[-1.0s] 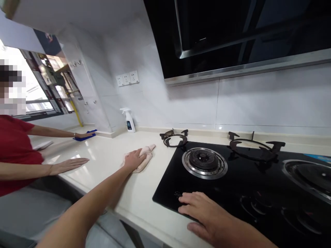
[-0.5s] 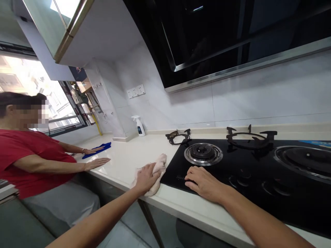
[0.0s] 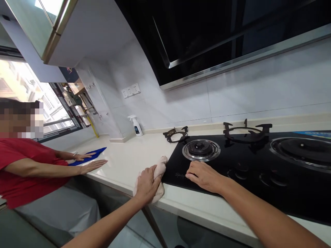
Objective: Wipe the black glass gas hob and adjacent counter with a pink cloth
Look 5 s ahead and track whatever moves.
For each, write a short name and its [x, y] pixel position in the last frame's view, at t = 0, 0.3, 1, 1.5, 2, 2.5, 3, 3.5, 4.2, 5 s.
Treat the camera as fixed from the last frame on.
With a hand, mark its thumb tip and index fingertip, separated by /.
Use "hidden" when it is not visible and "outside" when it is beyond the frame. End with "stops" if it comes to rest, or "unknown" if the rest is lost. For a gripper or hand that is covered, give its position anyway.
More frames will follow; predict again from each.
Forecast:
pink cloth with purple stripe: [154, 181] [156, 174] [165, 156] [153, 179] [155, 183] [182, 189] [191, 190] [188, 190] [185, 189] [197, 176]
left hand: [158, 175]/[157, 167] [160, 167]/[161, 162] [169, 153]/[167, 149] [158, 175]/[157, 167] [160, 182]/[160, 171] [197, 194]/[193, 174] [195, 165]/[197, 163] [187, 154]/[188, 156] [180, 156]/[182, 158] [179, 149]/[181, 154]
right hand: [186, 175]/[188, 179] [184, 179]/[187, 181] [187, 178]/[187, 178] [187, 173]/[189, 176] [189, 171]/[191, 175] [191, 162]/[195, 171] [194, 159]/[194, 162] [190, 172]/[189, 168] [180, 196]/[178, 182] [183, 172]/[186, 168]

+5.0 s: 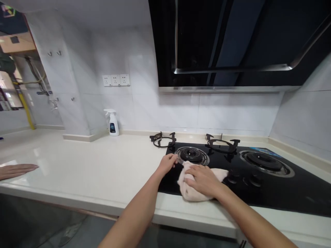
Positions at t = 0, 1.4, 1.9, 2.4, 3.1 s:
pink cloth with purple stripe: [199, 183] [210, 168] [214, 157] [212, 161] [179, 188]
left hand: [178, 154]/[178, 161] [178, 157]/[178, 162] [182, 162]/[182, 165] [182, 162]/[182, 165] [179, 159]/[179, 163]
right hand: [186, 179]/[185, 175] [208, 170]/[206, 168] [205, 155]/[207, 152] [214, 169]/[209, 166] [173, 196]/[170, 185]

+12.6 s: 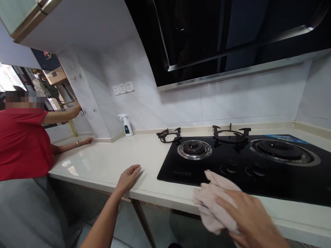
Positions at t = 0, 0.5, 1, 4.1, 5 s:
pink cloth with purple stripe: [217, 203] [210, 201] [203, 199] [180, 211] outside
left hand: [141, 167]/[141, 168] [141, 169]/[142, 168] [139, 168]/[142, 168] [170, 193]/[170, 191] outside

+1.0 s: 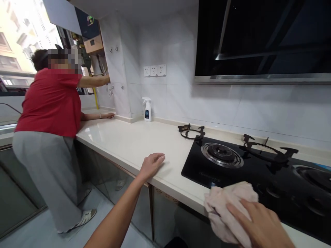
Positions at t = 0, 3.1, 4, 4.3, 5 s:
pink cloth with purple stripe: [231, 210] [201, 212] outside outside outside
left hand: [164, 156]/[165, 156] [194, 192]/[191, 188] outside outside outside
right hand: [238, 233]/[227, 208] [227, 201]/[219, 192] outside outside unknown

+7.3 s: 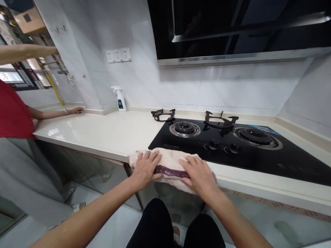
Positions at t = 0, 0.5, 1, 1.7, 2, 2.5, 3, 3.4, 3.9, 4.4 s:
pink cloth with purple stripe: [172, 170] [280, 195] [243, 183] [141, 164] [139, 165] [174, 149] [167, 145] [148, 142] [143, 133] [115, 135]
left hand: [161, 173]/[162, 156] [271, 208]/[267, 183] [238, 195]/[232, 175] [131, 159]/[132, 151] [134, 155]/[131, 154] [162, 130]/[161, 124] [131, 141]/[131, 139] [128, 141]/[128, 135] [125, 141]/[124, 132] [119, 138]/[115, 131]

